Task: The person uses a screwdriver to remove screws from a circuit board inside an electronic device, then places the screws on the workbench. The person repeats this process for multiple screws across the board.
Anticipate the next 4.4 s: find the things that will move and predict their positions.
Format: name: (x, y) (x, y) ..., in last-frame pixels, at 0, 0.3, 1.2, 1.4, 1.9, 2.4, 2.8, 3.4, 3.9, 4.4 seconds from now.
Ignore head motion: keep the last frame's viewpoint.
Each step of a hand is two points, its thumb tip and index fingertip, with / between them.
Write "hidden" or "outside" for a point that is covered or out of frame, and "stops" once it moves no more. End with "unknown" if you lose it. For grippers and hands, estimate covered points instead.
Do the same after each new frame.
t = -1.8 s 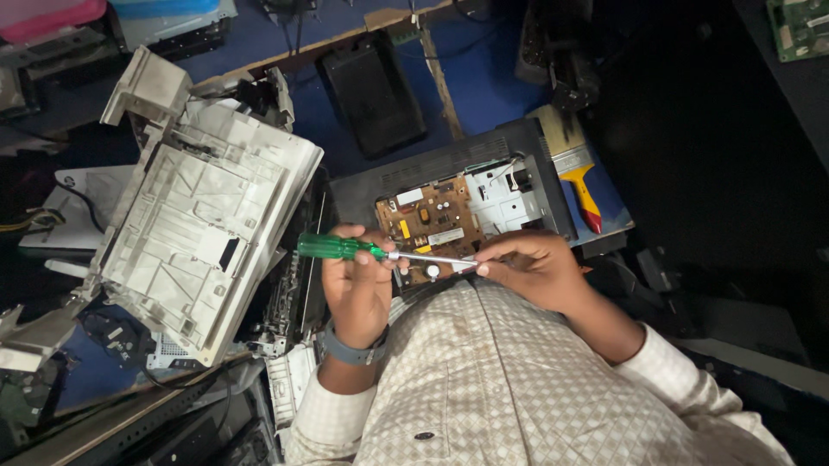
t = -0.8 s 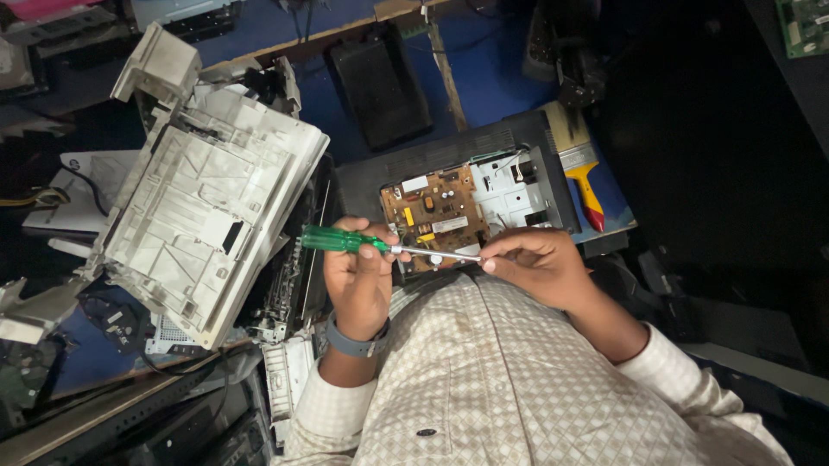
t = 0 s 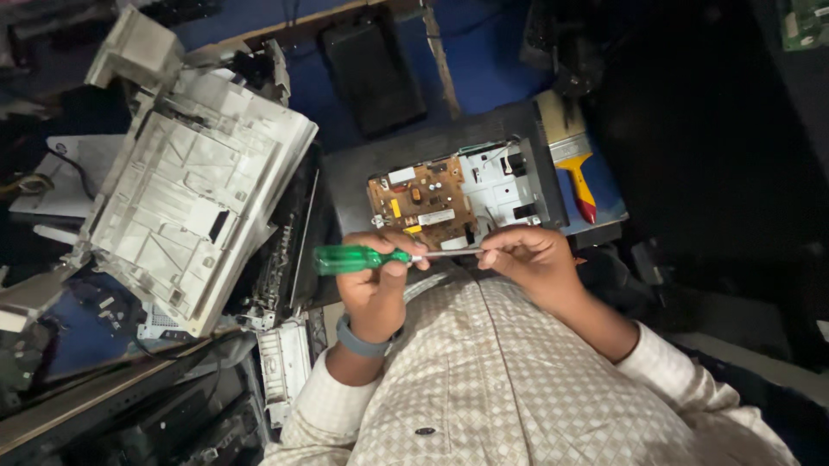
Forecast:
green-handled screwdriver: (385, 259) (379, 252) (445, 244) (467, 244) (474, 241) (475, 234) (473, 234) (484, 250) hidden hidden
left hand: (397, 262)/(384, 244) (389, 254)/(377, 237) (466, 251)/(465, 234) (478, 252)/(482, 229) (489, 249)/(484, 228) (484, 243)/(481, 224) (487, 243)/(484, 224) (503, 265)/(481, 231) (488, 259)/(476, 223) (480, 257)/(478, 235)
right hand: (488, 258)/(484, 248) (482, 268)/(480, 252) (479, 276)/(460, 205) (471, 272)/(453, 221) (480, 265)/(466, 226) (480, 259)/(464, 217) (479, 260)/(464, 218) (485, 282)/(479, 234) (491, 277)/(476, 244) (487, 262)/(462, 246)

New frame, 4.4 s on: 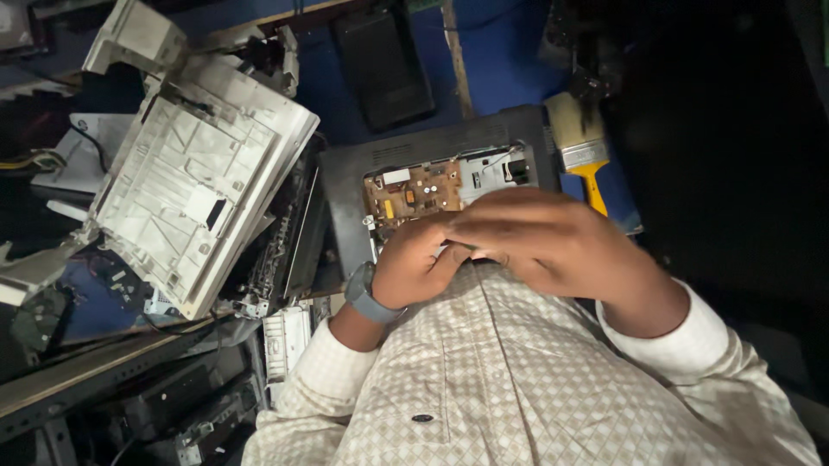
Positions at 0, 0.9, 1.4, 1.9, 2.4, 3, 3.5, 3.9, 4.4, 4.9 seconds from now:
green-handled screwdriver: hidden (493, 231) (478, 224) (492, 244) (505, 263) (495, 253) (470, 249) (484, 244) (456, 109) (452, 112)
left hand: (474, 247)/(473, 225) (488, 244)/(475, 223) (474, 235)/(475, 197) (473, 238)/(479, 217) (492, 268)/(494, 229) (491, 267)/(493, 235) (484, 256)/(483, 227) (486, 254)/(473, 239) (470, 140)/(467, 109) (469, 142)/(458, 126)
right hand: (478, 251)/(453, 232) (461, 245)/(483, 212) (461, 254)/(463, 207) (475, 271)/(469, 218) (498, 294)/(505, 250) (467, 270)/(503, 232) (463, 266)/(471, 231) (473, 270)/(468, 220) (460, 130)/(451, 77) (454, 132)/(443, 83)

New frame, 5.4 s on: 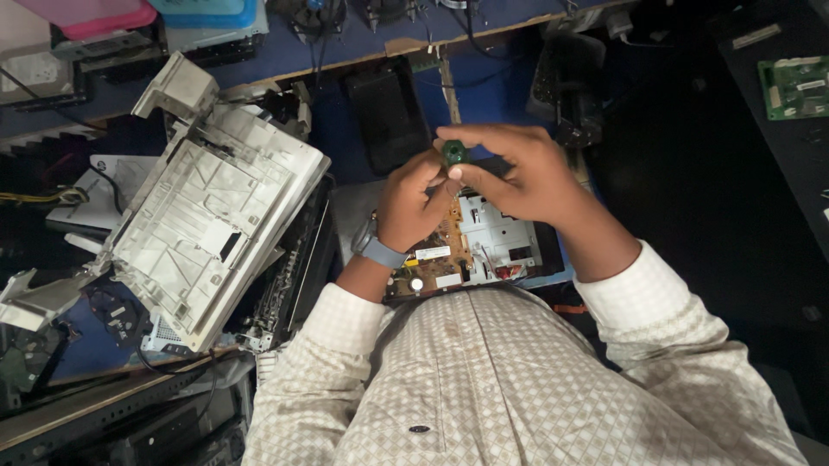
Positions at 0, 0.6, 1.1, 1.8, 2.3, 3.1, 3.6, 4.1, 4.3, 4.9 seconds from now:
green-handled screwdriver: (452, 154) (444, 162) (440, 162) (433, 166) (435, 166) (439, 169) (434, 167) (438, 168) (446, 178) (435, 169)
right hand: (457, 172)/(446, 130) (469, 203)/(458, 186) (469, 204)/(461, 194) stops

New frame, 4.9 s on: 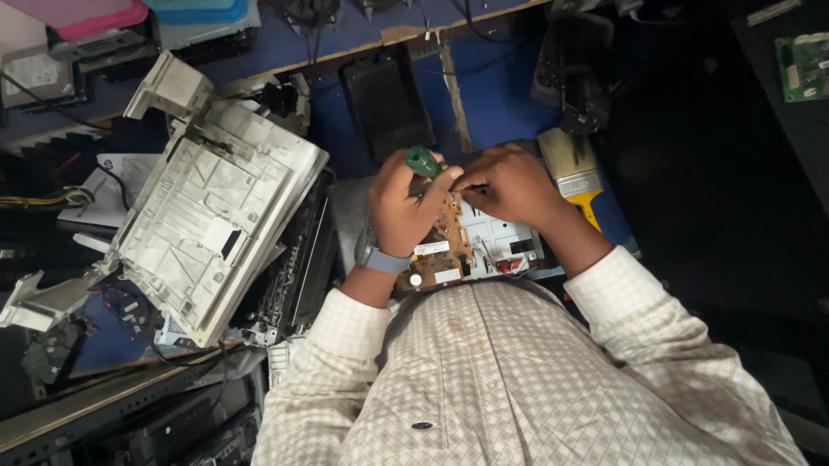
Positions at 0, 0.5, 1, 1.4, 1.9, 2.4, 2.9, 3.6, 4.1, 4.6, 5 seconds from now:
green-handled screwdriver: (426, 166) (426, 166) (423, 162) (434, 160) (445, 168) (443, 177) (468, 172) (503, 159) (510, 165) (517, 180) (483, 165)
left hand: (457, 172)/(438, 163) (458, 173)/(439, 164) (453, 170)/(439, 159) (448, 170)/(443, 142) (453, 181)/(457, 158) (454, 190)/(456, 162) (475, 190)/(478, 161) (491, 184)/(486, 167) (495, 188)/(496, 164) (496, 197)/(494, 172) (478, 185)/(482, 168)
right hand: (464, 199)/(459, 191) (463, 199)/(459, 192) (462, 199)/(457, 191) (464, 198)/(456, 185) (456, 178)/(437, 146) (442, 196)/(456, 163) (464, 181)/(481, 150) (468, 176)/(514, 154) (477, 181)/(524, 158) (477, 169)/(525, 163) (490, 180)/(472, 143)

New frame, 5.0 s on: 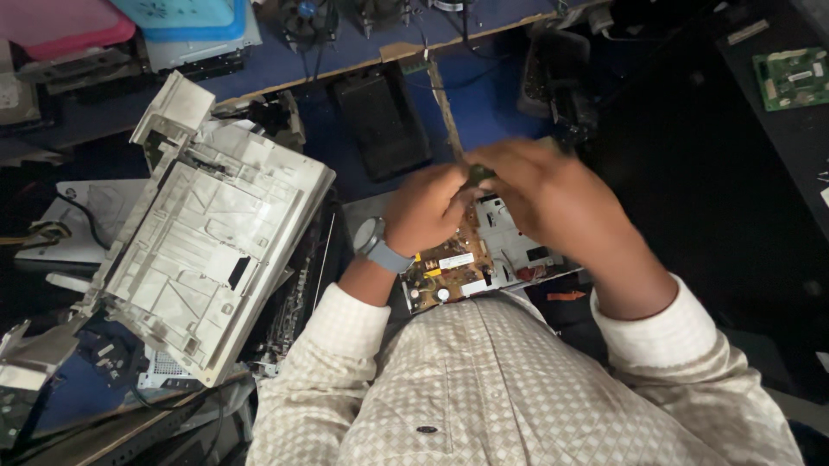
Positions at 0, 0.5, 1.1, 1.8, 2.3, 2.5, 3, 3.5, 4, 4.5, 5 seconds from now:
green-handled screwdriver: (478, 173) (483, 169) (489, 177) (346, 265) (313, 263) (386, 223) (377, 213) (394, 210) (425, 202) (448, 193) (439, 201)
small green circuit board: (791, 79) (791, 79) (791, 79) (782, 85) (816, 34) (593, 146) (433, 218) (432, 216) (457, 228) (481, 216) (475, 223)
left hand: (473, 193)/(476, 177) (475, 201)/(488, 182) (479, 199)/(489, 184) (368, 262)/(358, 241) (332, 258)/(321, 233) (407, 235)/(400, 226) (414, 217)/(391, 210) (413, 210)/(403, 191) (432, 213)/(436, 199) (452, 206)/(458, 192) (451, 213)/(452, 206)
right hand: (487, 188)/(469, 152) (467, 185)/(497, 168) (490, 206)/(500, 162) (751, 105)/outside (762, 82)/outside (591, 204)/(609, 109) (478, 266)/(472, 217) (478, 288)/(483, 283) (489, 320)/(489, 302) (500, 325)/(493, 306) (500, 318)/(494, 301)

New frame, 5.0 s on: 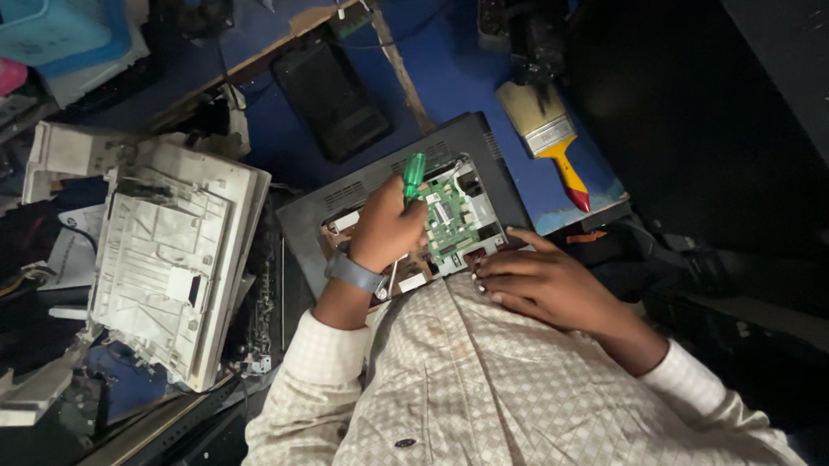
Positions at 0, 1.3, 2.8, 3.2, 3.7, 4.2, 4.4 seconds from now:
green-handled screwdriver: (409, 193) (435, 192) stops
small green circuit board: (444, 217) (467, 217) (457, 215) stops
left hand: (424, 203)/(425, 194) (441, 205)/(430, 191) stops
right hand: (493, 305)/(484, 288) (494, 304)/(483, 289) (487, 224)/(479, 217) stops

